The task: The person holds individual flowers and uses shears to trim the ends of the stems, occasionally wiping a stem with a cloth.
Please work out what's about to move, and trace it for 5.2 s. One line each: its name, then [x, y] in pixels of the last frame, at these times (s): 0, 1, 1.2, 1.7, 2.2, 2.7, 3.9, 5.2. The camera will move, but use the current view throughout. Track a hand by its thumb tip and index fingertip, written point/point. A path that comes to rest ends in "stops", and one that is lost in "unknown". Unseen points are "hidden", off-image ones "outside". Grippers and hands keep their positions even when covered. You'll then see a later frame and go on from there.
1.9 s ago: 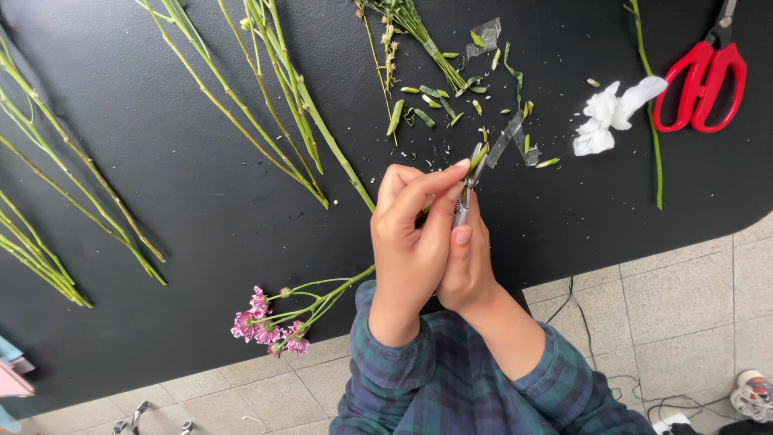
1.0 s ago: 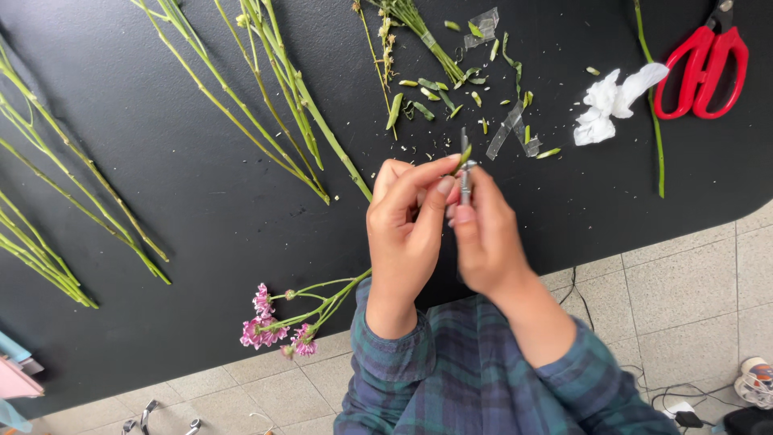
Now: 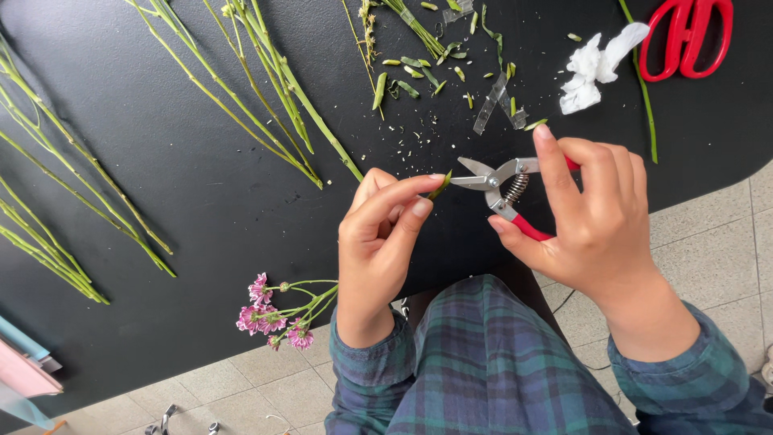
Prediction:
pink chrysanthemum stem: [331, 292] [352, 273] [355, 275] [292, 272] [286, 268] [304, 277] [253, 277] [258, 277]
red-handled spring pruning shears: [506, 186] [431, 165] [462, 126] [476, 180] [475, 187] [441, 157] [490, 204] [483, 202]
left hand: [425, 199]/[437, 177] [409, 159]/[419, 130] [419, 173]/[432, 146] [404, 170]/[419, 151] [410, 170]/[429, 156] [398, 168]/[415, 145] [396, 203]/[421, 187] [394, 205]/[407, 190]
right hand: [495, 217]/[542, 132] [439, 173]/[427, 158] [464, 138]/[452, 126] [466, 205]/[497, 147] [462, 216]/[492, 161] [442, 156]/[427, 154] [495, 220]/[510, 177] [486, 233]/[492, 178]

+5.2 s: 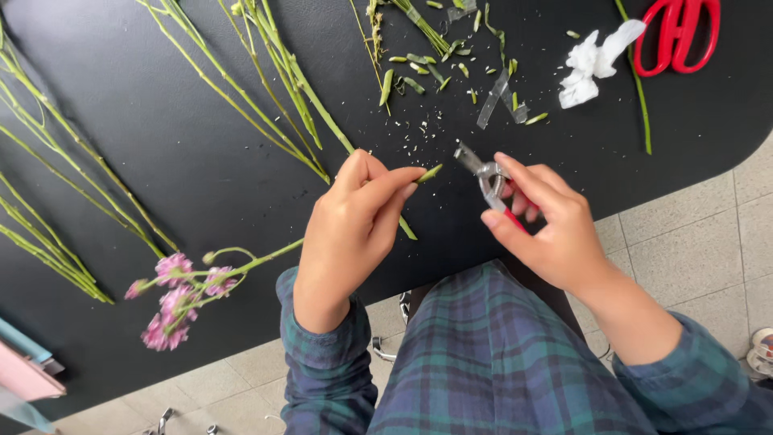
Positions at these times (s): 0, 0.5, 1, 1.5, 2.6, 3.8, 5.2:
pink chrysanthemum stem: [275, 254] [277, 249] [252, 249] [246, 271] [284, 253] [287, 256] [266, 238]
red-handled spring pruning shears: [490, 181] [503, 192] [497, 197] [471, 191] [474, 182] [504, 188] [486, 196]
left hand: [407, 182]/[420, 168] [419, 193]/[431, 184] [418, 197]/[424, 194] [404, 176]/[418, 170] [413, 163]/[418, 159] [421, 179]/[430, 175] [424, 175]/[427, 177]
right hand: [494, 211]/[499, 158] [496, 226]/[526, 152] [496, 230]/[516, 157] [466, 210]/[473, 178] [462, 212]/[496, 154] [501, 222]/[533, 152] [484, 222]/[494, 178]

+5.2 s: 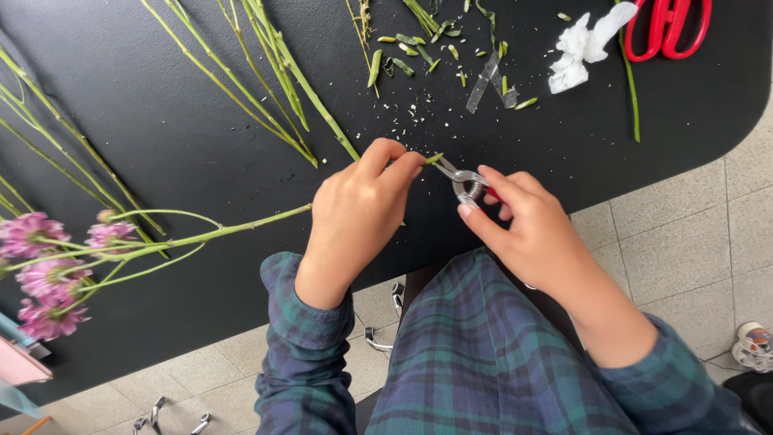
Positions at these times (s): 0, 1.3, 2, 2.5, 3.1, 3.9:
pink chrysanthemum stem: [248, 226] [239, 225] [254, 226] [263, 218] [264, 227] [241, 197]
red-handled spring pruning shears: [470, 187] [460, 176] [476, 181] [482, 181] [490, 173] [496, 194]
left hand: [407, 165]/[410, 167] [391, 159]/[392, 154] [399, 162]/[402, 157] [408, 158]/[414, 154] [406, 150]/[407, 151] [411, 178]/[413, 175]
right hand: [467, 213]/[479, 170] [462, 199]/[478, 149] [474, 216]/[500, 148] [479, 220]/[505, 148] [494, 204]/[514, 139] [503, 225]/[513, 150]

